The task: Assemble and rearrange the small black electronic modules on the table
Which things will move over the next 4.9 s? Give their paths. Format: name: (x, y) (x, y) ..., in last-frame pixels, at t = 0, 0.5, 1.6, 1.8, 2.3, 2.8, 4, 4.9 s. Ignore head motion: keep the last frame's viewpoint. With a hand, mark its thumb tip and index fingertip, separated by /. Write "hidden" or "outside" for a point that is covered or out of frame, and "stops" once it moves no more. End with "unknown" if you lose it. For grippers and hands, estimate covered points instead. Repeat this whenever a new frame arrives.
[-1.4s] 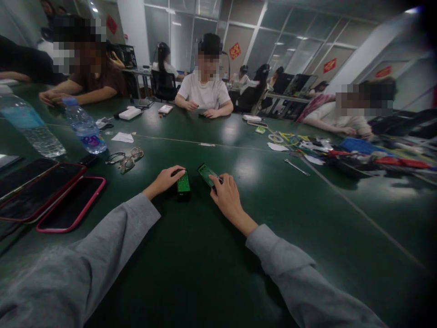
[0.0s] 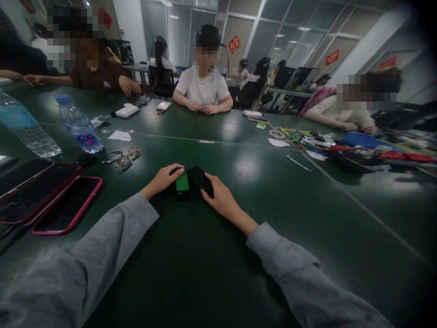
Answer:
black plastic module casing: (201, 180) (219, 170) (222, 165) (224, 165) (226, 166) (223, 167) (218, 168) (216, 168)
right hand: (203, 191)/(205, 173) (225, 183)/(219, 167) (222, 177)/(226, 162) (225, 175)/(230, 162) (227, 174)/(232, 162) (224, 175)/(229, 163) (219, 178)/(223, 164) (217, 180)/(221, 165)

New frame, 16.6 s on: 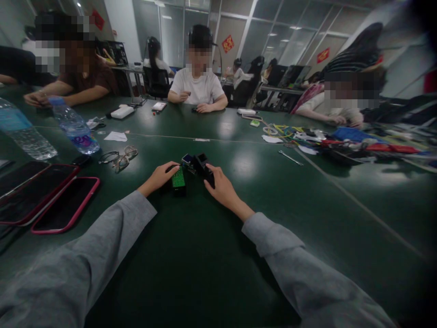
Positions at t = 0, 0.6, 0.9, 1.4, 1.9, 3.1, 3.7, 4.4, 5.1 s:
black plastic module casing: (203, 169) (214, 159) (211, 167) (210, 167) (210, 167) (208, 167) stops
left hand: (179, 167)/(181, 167) (178, 167)/(181, 167) (179, 168)/(181, 167) (179, 168)/(181, 167) (179, 167)/(181, 167) (178, 167)/(181, 166) (157, 158)/(156, 167) (175, 172)/(171, 178) (175, 172)/(171, 179)
right hand: (207, 182)/(207, 165) (214, 174)/(220, 157) (215, 176)/(217, 163) (215, 176)/(215, 164) (214, 176)/(215, 164) (213, 177)/(214, 165) stops

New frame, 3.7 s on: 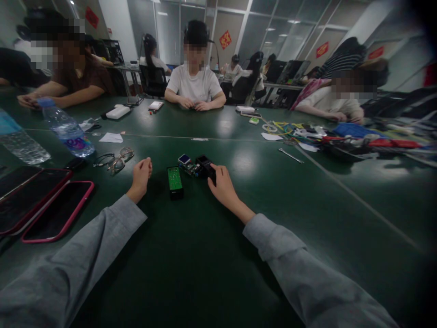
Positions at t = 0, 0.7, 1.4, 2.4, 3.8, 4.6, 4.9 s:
left hand: (152, 159)/(152, 169) (172, 174)/(169, 180) stops

